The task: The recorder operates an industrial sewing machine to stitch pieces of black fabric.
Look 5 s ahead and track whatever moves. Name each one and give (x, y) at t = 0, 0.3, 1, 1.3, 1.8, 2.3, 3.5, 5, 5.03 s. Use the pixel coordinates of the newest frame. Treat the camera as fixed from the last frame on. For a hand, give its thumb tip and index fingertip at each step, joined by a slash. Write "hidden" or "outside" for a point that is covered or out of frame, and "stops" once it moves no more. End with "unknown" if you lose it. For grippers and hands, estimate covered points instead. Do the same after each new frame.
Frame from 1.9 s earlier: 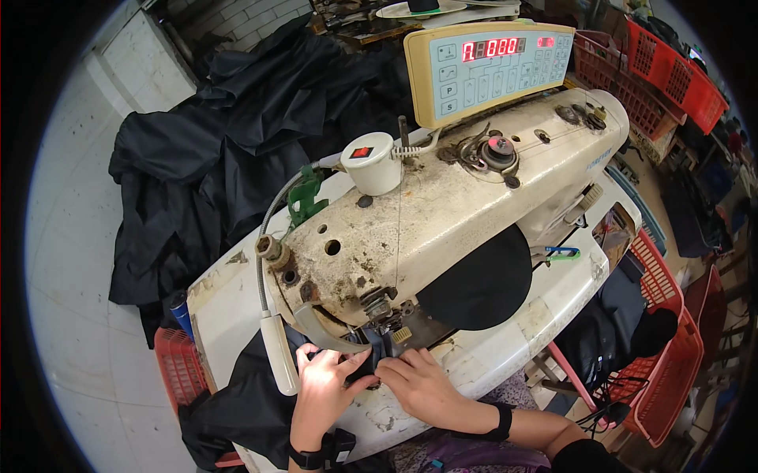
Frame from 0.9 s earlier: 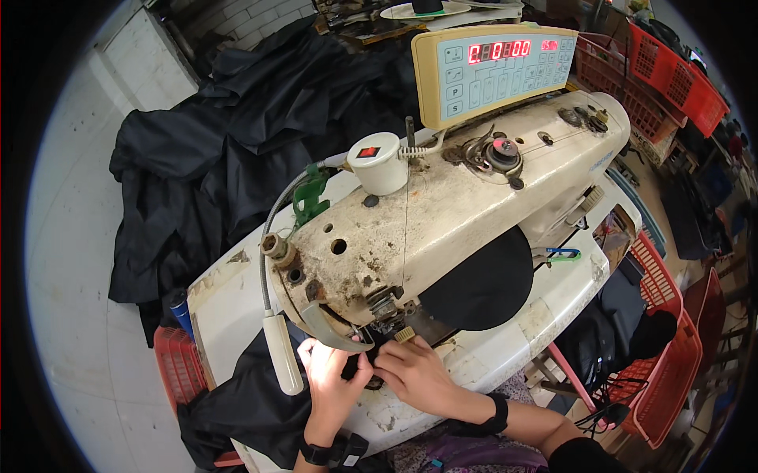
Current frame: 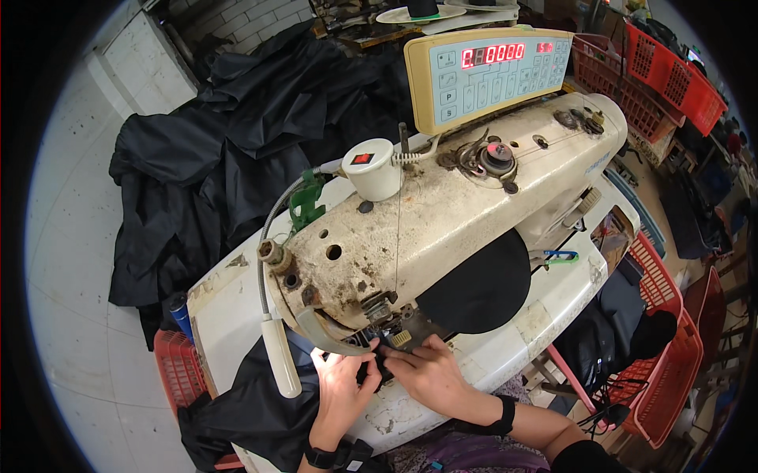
black fabric panel: (253, 410) (243, 406) (254, 409) (257, 412) (265, 420) (288, 426) (265, 397) hidden hidden
left hand: (373, 369)/(371, 358) (355, 367)/(355, 340) (359, 385)/(377, 364) (360, 385)/(378, 363) (371, 375)/(380, 351) (379, 365)/(379, 343) (363, 361)/(355, 345) (344, 472)/outside outside
right hand: (402, 371)/(392, 363) (401, 363)/(388, 352) (413, 363)/(388, 355) (412, 362)/(389, 354) (418, 359)/(390, 345) (417, 358)/(394, 347) (415, 355)/(389, 337) (412, 343)/(396, 336) (411, 344)/(396, 337)

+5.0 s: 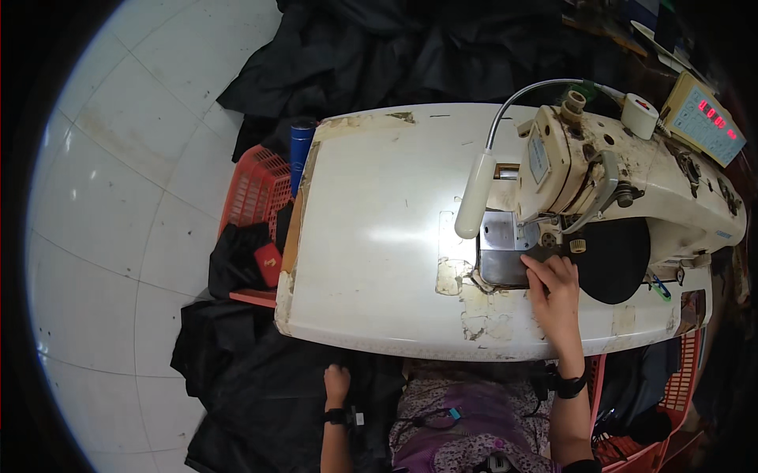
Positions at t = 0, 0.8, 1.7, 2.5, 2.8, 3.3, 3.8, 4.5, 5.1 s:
black fabric panel: (296, 390) (376, 264) (383, 294) (429, 303) (414, 316) (404, 309) (370, 289) (411, 265) (414, 254)
left hand: (346, 366)/(335, 364) (386, 365)/(409, 344) (434, 357)/(436, 326) (473, 428)/(491, 392) (403, 369)/(430, 356) (417, 233)/(404, 233) (456, 315)/(466, 283) (490, 253)/(492, 232) (486, 237)/(485, 234)
right hand: (531, 274)/(525, 259) (444, 331)/(451, 288) (422, 346)/(429, 320) (444, 360)/(431, 332) (430, 369)/(413, 343) (413, 377)/(401, 351) (436, 351)/(428, 317) (495, 336)/(495, 324) (503, 318)/(500, 305)

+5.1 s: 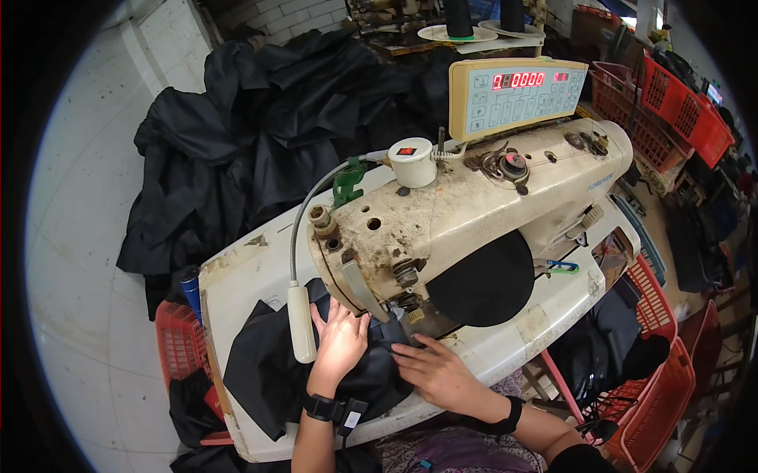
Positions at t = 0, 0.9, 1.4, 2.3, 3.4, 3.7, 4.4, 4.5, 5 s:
black fabric panel: (308, 367) (320, 373) (320, 373) (320, 373) (320, 373) (282, 372) stops
rounded black fabric piece: (486, 283) (488, 273) (488, 276) (490, 272) (420, 358) (358, 388) (354, 373) (355, 373) (349, 368)
left hand: (365, 319)/(365, 315) (412, 447)/(419, 441) (435, 395)/(439, 388) (450, 396)/(445, 388) (452, 420)/(440, 393) (339, 405)/(322, 391) (380, 380)/(371, 351) (371, 381)/(373, 358) (386, 366)/(381, 340)
right hand: (413, 382)/(403, 374) (467, 318)/(471, 310) (478, 311)/(482, 303) (484, 308)/(484, 303) (468, 382)/(461, 375) (410, 444)/(396, 407) (421, 397)/(402, 378) (421, 397)/(399, 381) (417, 396)/(398, 385)

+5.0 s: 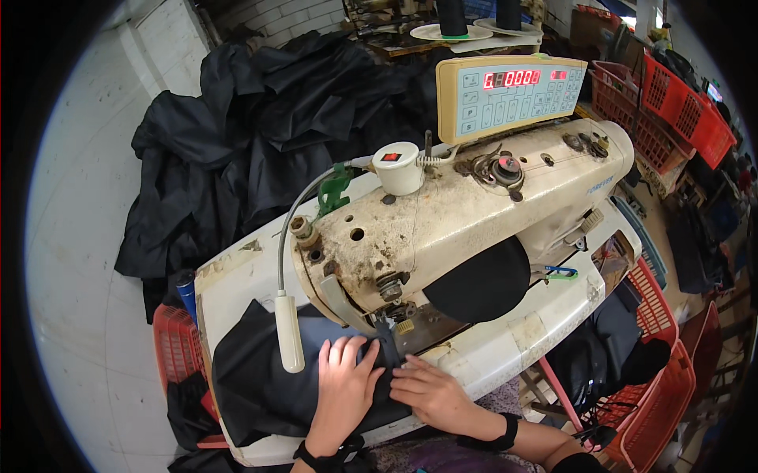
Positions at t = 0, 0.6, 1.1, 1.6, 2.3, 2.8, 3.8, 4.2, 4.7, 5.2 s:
rounded black fabric piece: (341, 376) (342, 378) (338, 373) (337, 368) (330, 370) (320, 377) (339, 377) (317, 369) (307, 367) (310, 369)
left hand: (380, 373)/(375, 348) (372, 364)/(371, 335) (373, 349)/(366, 326) (355, 384)/(374, 344) (371, 362)/(377, 340) (372, 354)/(377, 337) (359, 365)/(373, 348) (370, 347)/(375, 340) (361, 350)/(371, 337) (373, 357)/(379, 346)
right hand: (412, 404)/(393, 393) (408, 396)/(390, 386) (410, 388)/(389, 374) (392, 407)/(400, 390) (393, 415)/(404, 404) (394, 409)/(400, 397) (400, 424)/(409, 417) (405, 403)/(406, 399) (392, 397)/(393, 388) (397, 399)/(396, 394)

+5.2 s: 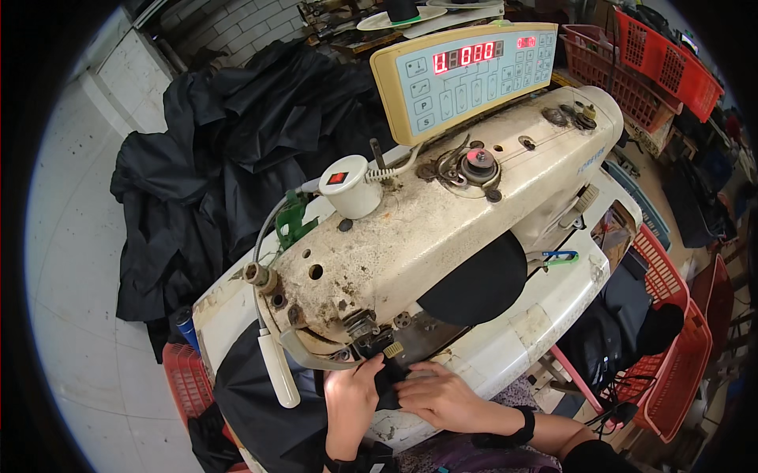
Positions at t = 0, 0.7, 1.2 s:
black fabric panel: (275, 408) (276, 411) (279, 423)
left hand: (375, 371)/(379, 360) (371, 371)/(378, 360) (364, 383)/(375, 364)
right hand: (405, 410)/(404, 405) (395, 402)/(389, 387) (406, 420)/(400, 413)

